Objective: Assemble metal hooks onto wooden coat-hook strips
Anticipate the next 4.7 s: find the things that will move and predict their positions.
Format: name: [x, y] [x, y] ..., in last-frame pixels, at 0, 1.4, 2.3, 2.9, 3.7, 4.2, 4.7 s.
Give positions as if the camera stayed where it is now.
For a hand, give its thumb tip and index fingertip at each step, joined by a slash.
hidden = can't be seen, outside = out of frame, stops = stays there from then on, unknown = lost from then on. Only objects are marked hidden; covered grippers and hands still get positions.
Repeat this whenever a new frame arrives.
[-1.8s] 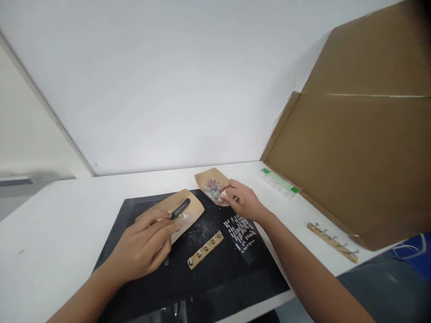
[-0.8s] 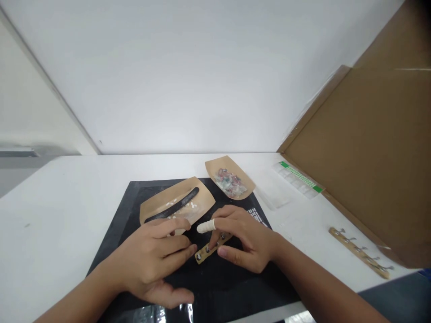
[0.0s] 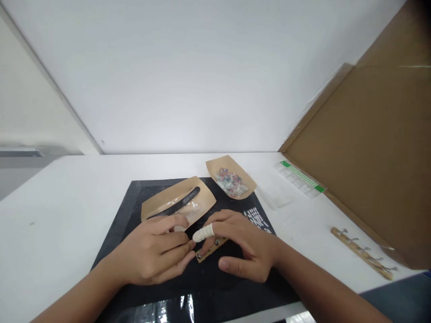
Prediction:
left hand: [191, 250]/[196, 248] [191, 238]/[198, 232] [179, 228]/[196, 218] [184, 232]/[199, 226] [165, 212]/[123, 188] unknown
right hand: [220, 272]/[210, 259] [224, 240]/[221, 233] [230, 220]/[232, 220] [263, 179]/[252, 182] [246, 178]/[238, 185] [240, 183]/[241, 185] [239, 190]/[243, 188]

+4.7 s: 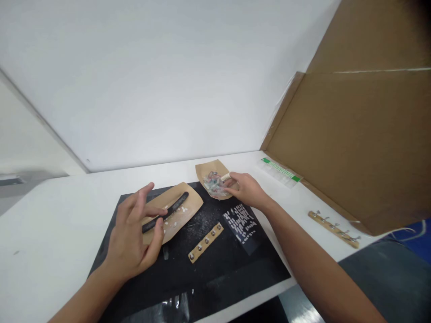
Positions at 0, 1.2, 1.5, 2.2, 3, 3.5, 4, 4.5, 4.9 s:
brown paper tray with a black nail file: [170, 213] [170, 213] [170, 213] [170, 213] [175, 206] [175, 203] stops
left hand: [160, 219]/[160, 194] [160, 218]/[165, 202] [161, 218]/[167, 207] [178, 232]/[184, 221] [179, 225]/[178, 227] [181, 229]/[181, 231] [178, 226]/[178, 230] [177, 225]/[175, 230] [175, 223]/[180, 218]
right hand: [224, 189]/[228, 187] [229, 179]/[241, 179] [230, 179]/[243, 179] [222, 188]/[231, 185] [197, 222]/[194, 199] [195, 214]/[198, 214] [200, 211]/[203, 207] [215, 198]/[216, 185] [227, 183]/[236, 186]

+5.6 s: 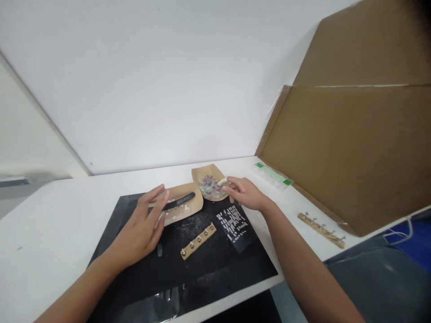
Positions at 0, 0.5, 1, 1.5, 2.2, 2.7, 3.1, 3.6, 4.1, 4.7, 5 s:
left hand: [163, 217]/[169, 192] [164, 221]/[176, 204] [165, 221]/[177, 206] [164, 220]/[176, 206] [163, 221]/[176, 210] [174, 233]/[186, 231] [185, 244]/[195, 242] [185, 235]/[191, 234] [183, 235]/[188, 233] [179, 239]/[184, 238] [179, 239]/[183, 239]
right hand: [222, 189]/[227, 190] [228, 220]/[224, 202] [228, 217]/[219, 202] [227, 214]/[217, 199] [225, 212]/[217, 198] [214, 228]/[218, 207] [201, 249]/[206, 219] [192, 239]/[206, 214] [190, 244]/[205, 218] [187, 252]/[189, 232] [188, 256]/[189, 231]

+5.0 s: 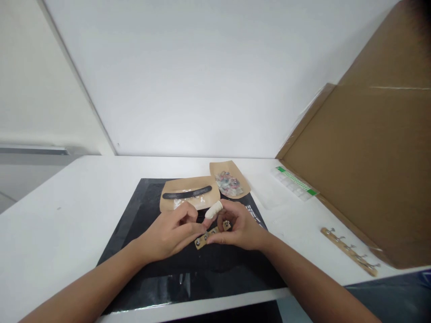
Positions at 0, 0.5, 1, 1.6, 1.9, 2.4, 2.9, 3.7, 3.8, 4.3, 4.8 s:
left hand: [197, 229]/[201, 230] [185, 222]/[198, 219] [174, 226]/[191, 223] [177, 223]/[194, 218] [176, 216]/[191, 207] [179, 214]/[191, 208] [180, 213]/[191, 209] [181, 213]/[191, 209] [181, 213]/[191, 209] [181, 214]/[190, 210] [195, 255]/[199, 248]
right hand: [207, 248]/[209, 224] [203, 250]/[213, 230] [199, 252]/[208, 233] [198, 250]/[207, 232] [198, 250]/[208, 232] [198, 249]/[209, 232] [198, 250]/[207, 234] [198, 251]/[204, 236] [198, 251]/[203, 236] [198, 251]/[206, 236] [198, 249]/[203, 234]

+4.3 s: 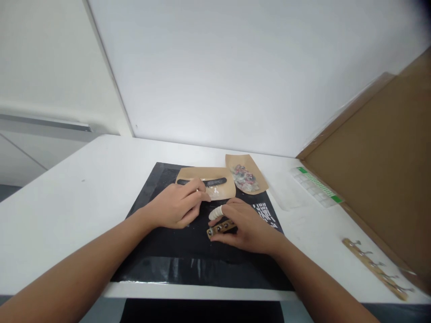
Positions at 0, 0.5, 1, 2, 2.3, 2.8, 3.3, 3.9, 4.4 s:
left hand: [197, 202]/[207, 200] [209, 245]/[214, 239] [211, 232]/[203, 234] [212, 230]/[202, 234] [210, 229]/[203, 230] [210, 228]/[207, 227] [211, 230]/[209, 227] [206, 213]/[211, 212] [206, 205]/[210, 204]
right hand: [212, 241]/[220, 228] [212, 239]/[217, 225] [212, 241]/[217, 225] [212, 238]/[220, 228] [212, 238]/[219, 227] [213, 241]/[218, 225] [222, 226]/[225, 212] [252, 185]/[267, 182] [254, 185]/[262, 176]

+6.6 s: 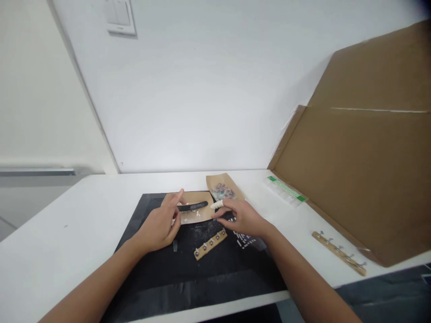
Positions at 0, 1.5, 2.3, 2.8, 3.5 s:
left hand: [178, 215]/[183, 190] [180, 216]/[188, 198] [183, 215]/[183, 217] [180, 213]/[190, 205] [168, 207]/[179, 192]
right hand: [221, 220]/[223, 218] [239, 189]/[238, 194] [236, 192]/[236, 195] [235, 193]/[235, 196] [233, 193]/[234, 197]

